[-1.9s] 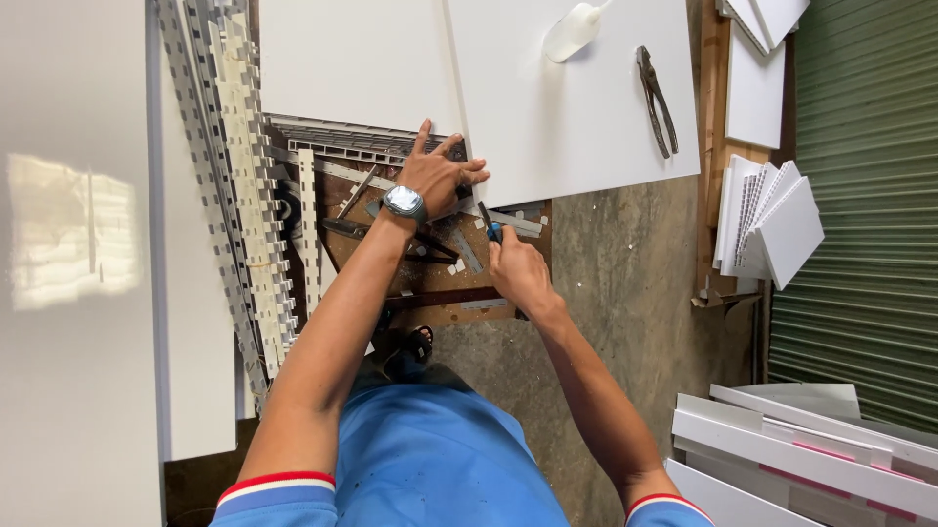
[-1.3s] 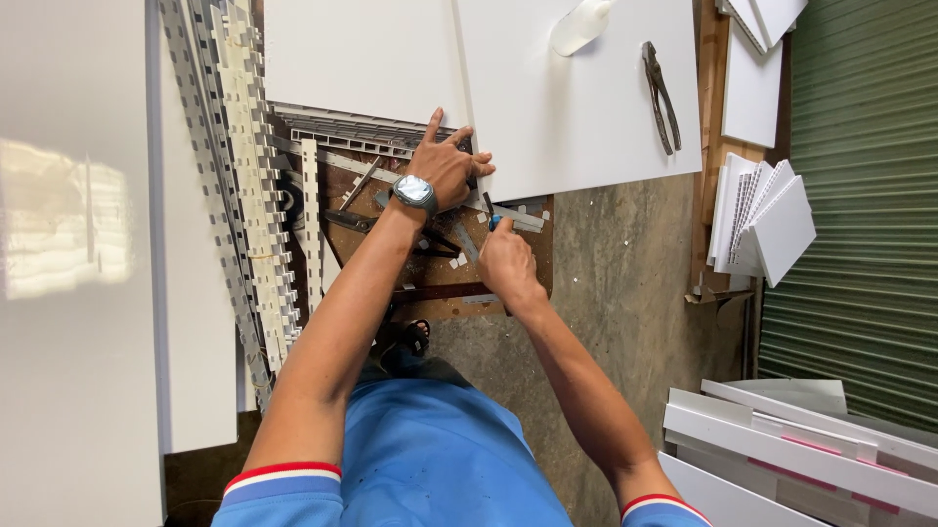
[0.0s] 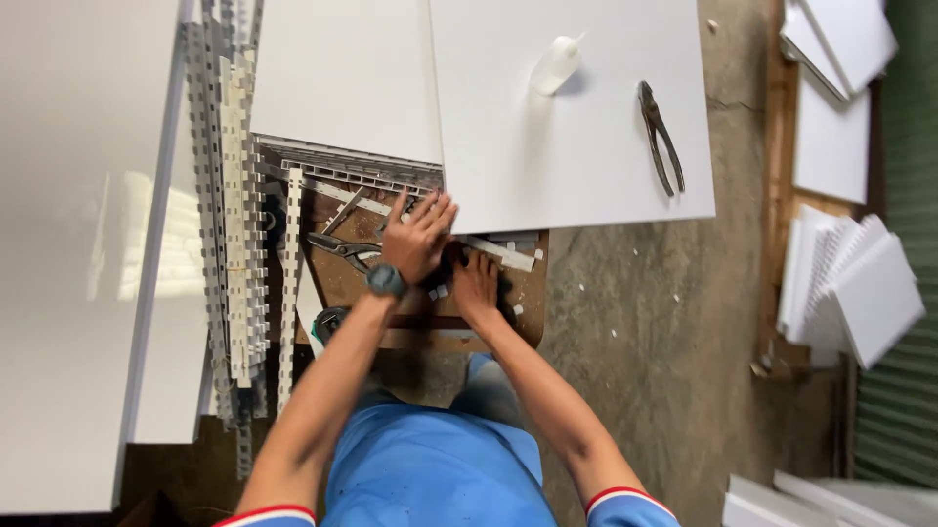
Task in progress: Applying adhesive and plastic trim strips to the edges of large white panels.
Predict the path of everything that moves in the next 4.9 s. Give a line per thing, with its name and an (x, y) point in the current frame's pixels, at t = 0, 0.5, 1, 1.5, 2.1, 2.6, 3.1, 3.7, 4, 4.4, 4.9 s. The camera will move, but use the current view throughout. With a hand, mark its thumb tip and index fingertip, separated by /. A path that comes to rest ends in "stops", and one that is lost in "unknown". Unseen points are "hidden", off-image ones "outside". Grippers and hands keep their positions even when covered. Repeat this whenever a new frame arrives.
translucent glue bottle: (555, 66) (555, 66) (555, 66) (548, 94) (545, 206) (548, 239) (545, 242) (542, 241) stops
large glossy white panel: (572, 110) (570, 114) (573, 66) (563, 36) (571, 44) (558, 32) (560, 23) (566, 19) stops
left hand: (452, 229)/(457, 204) (433, 246)/(427, 244) (480, 229)/(429, 245) (484, 236)/(441, 247) (489, 236)/(447, 250) (492, 235)/(453, 242) (496, 223)/(457, 232) stops
right hand: (457, 274)/(452, 248) (525, 286)/(523, 271) (544, 146)/(572, 102) (515, 132)/(538, 68) (524, 225)/(513, 186) (540, 243)/(524, 213) (542, 242)/(529, 212) stops

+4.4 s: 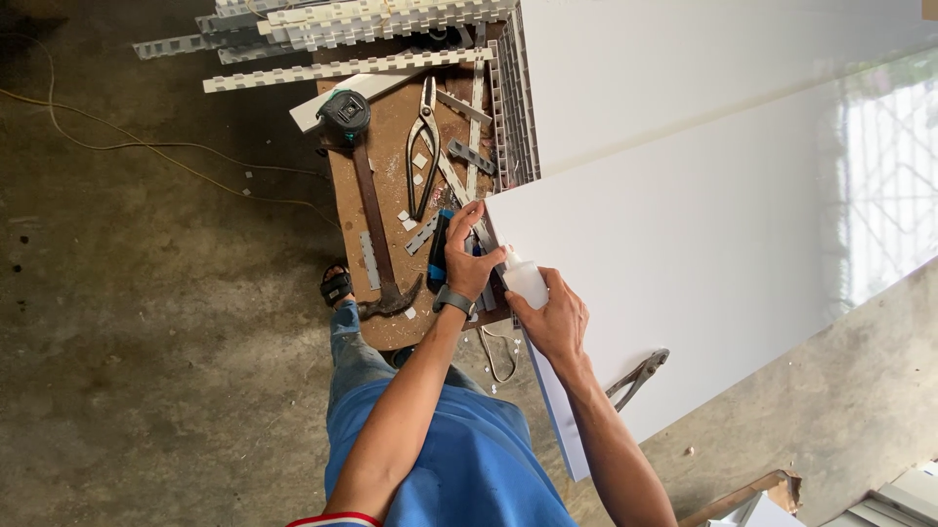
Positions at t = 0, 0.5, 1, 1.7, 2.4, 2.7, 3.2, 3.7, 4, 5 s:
translucent glue bottle: (526, 283) (527, 283) (528, 283) (531, 282) (530, 277) (533, 277) (548, 268) (554, 63) (551, 53) (543, 40)
large glossy white panel: (718, 242) (720, 239) (721, 237) (723, 236) (720, 231) (722, 232) (721, 243) (701, 212) (701, 204) (710, 240)
left hand: (503, 249)/(485, 203) (504, 249)/(485, 206) (505, 250)/(485, 205) (505, 252)/(485, 205) (503, 250)/(482, 205) (507, 250)/(484, 208) (501, 250)/(478, 207) (472, 212)/(447, 168) (470, 207)/(447, 165) (473, 191)/(454, 149)
right hand: (509, 295)/(537, 274) (510, 296)/(537, 274) (510, 295)/(539, 275) (513, 293)/(540, 274) (511, 292)/(539, 272) (514, 291)/(543, 270) (531, 282)/(551, 258) (538, 70)/(581, 53) (541, 65)/(586, 44) (606, 383)/(588, 369)

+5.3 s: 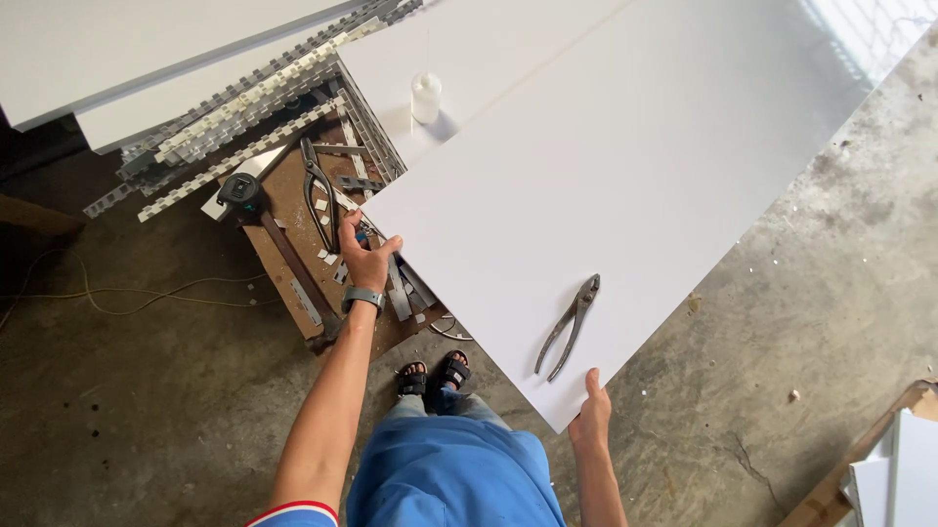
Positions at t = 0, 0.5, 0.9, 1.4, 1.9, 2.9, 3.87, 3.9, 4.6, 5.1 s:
large glossy white panel: (630, 183) (616, 167) (598, 163) (601, 160) (600, 156) (584, 134) (585, 147) (587, 145) (599, 172) (595, 188)
metal slip-joint pliers: (570, 325) (570, 325) (570, 325) (570, 325) (570, 325) (570, 325) (570, 325) (570, 325) (570, 325) (530, 351)
left hand: (400, 238)/(366, 213) (371, 230)/(355, 211) (360, 212)/(365, 187) (356, 192)/(357, 190) (366, 196)/(346, 200) (384, 215)/(351, 199) (388, 215)/(354, 195) (389, 216)/(353, 195) (398, 225)/(348, 196) (373, 193)/(344, 184)
right hand: (595, 371)/(582, 363) (586, 374)/(578, 364) (579, 368)/(570, 359) (585, 374)/(573, 366) (593, 364)/(582, 357) (383, 231)/(372, 194) (406, 245)/(392, 212) (411, 250)/(395, 217) (571, 386)/(569, 375) (560, 395)/(560, 380)

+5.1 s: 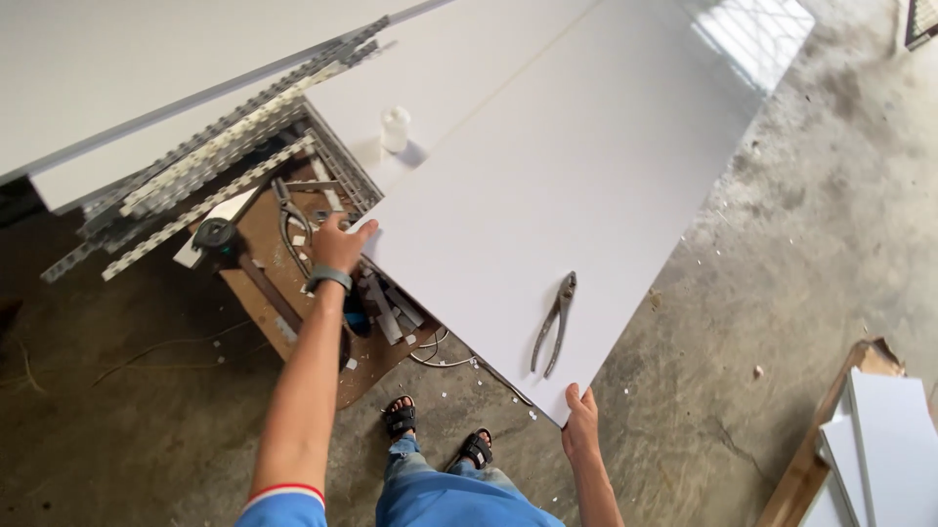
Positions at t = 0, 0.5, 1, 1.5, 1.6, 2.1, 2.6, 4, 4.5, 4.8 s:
large glossy white panel: (572, 183) (593, 234) (657, 250) (747, 267) (756, 270) (746, 258) (755, 188) (711, 111) (691, 107) (681, 103)
metal slip-joint pliers: (555, 322) (625, 401) (761, 424) (920, 409) (926, 405) outside outside outside outside outside
left hand: (368, 217)/(336, 213) (393, 308)/(367, 322) (487, 364)/(469, 377) (644, 414)/(631, 425) (682, 434)/(667, 444) (728, 337)/(707, 335) (718, 233)/(720, 243) (731, 180)/(727, 183) (743, 176)/(738, 176) (722, 163)/(715, 165)
right hand: (574, 384)/(570, 372) (607, 446)/(602, 436) (705, 434)/(702, 418) (738, 452)/(706, 429) (736, 444)/(717, 428) (867, 447)/(848, 449) (904, 359)/(895, 357) unknown

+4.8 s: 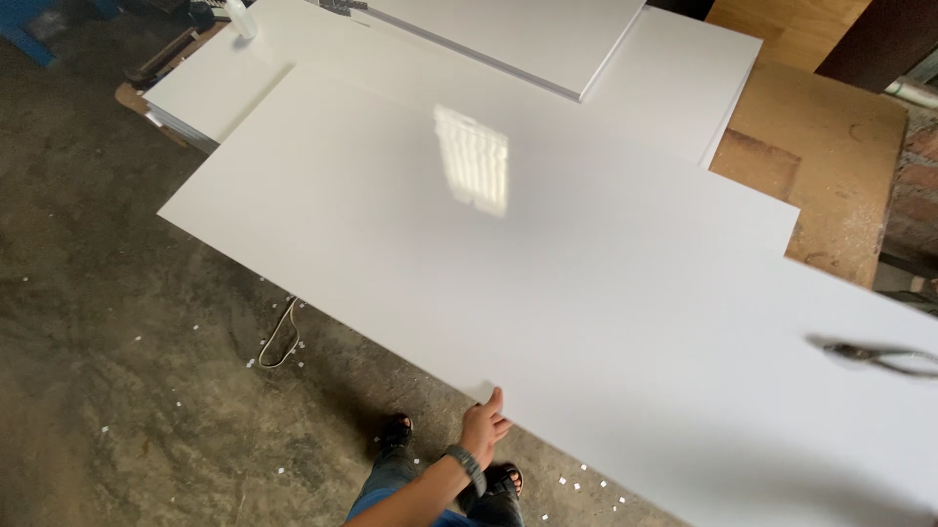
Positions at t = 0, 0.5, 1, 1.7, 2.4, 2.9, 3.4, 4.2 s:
large glossy white panel: (572, 307) (540, 249) (507, 206) (460, 227) (465, 204) (435, 204) (436, 242) (415, 267)
metal slip-joint pliers: (876, 356) (794, 292) (693, 217) (629, 117) hidden hidden hidden hidden
left hand: (499, 389)/(513, 404) (298, 219)/(302, 225) (249, 135)/(242, 151) (181, 273)/(191, 306) (202, 381)/(220, 368) (105, 325)/(105, 345) (99, 261)/(111, 275) outside

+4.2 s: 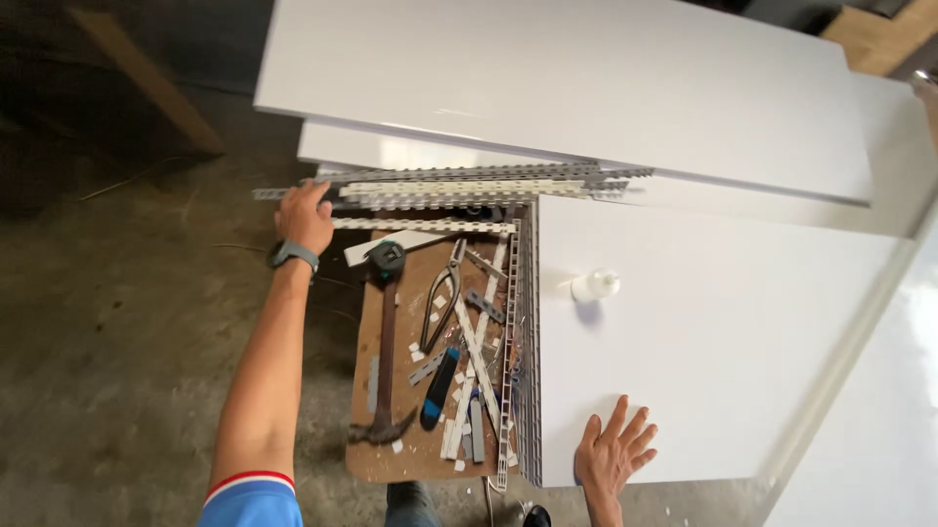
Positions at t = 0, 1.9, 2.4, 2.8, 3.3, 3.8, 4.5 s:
long gray notched trim strip: (425, 186) hidden hidden hidden (185, 213) (176, 222) (129, 444)
right hand: (594, 418)/(628, 399) (512, 507)/(523, 478) outside outside outside outside (397, 342)/(391, 308)

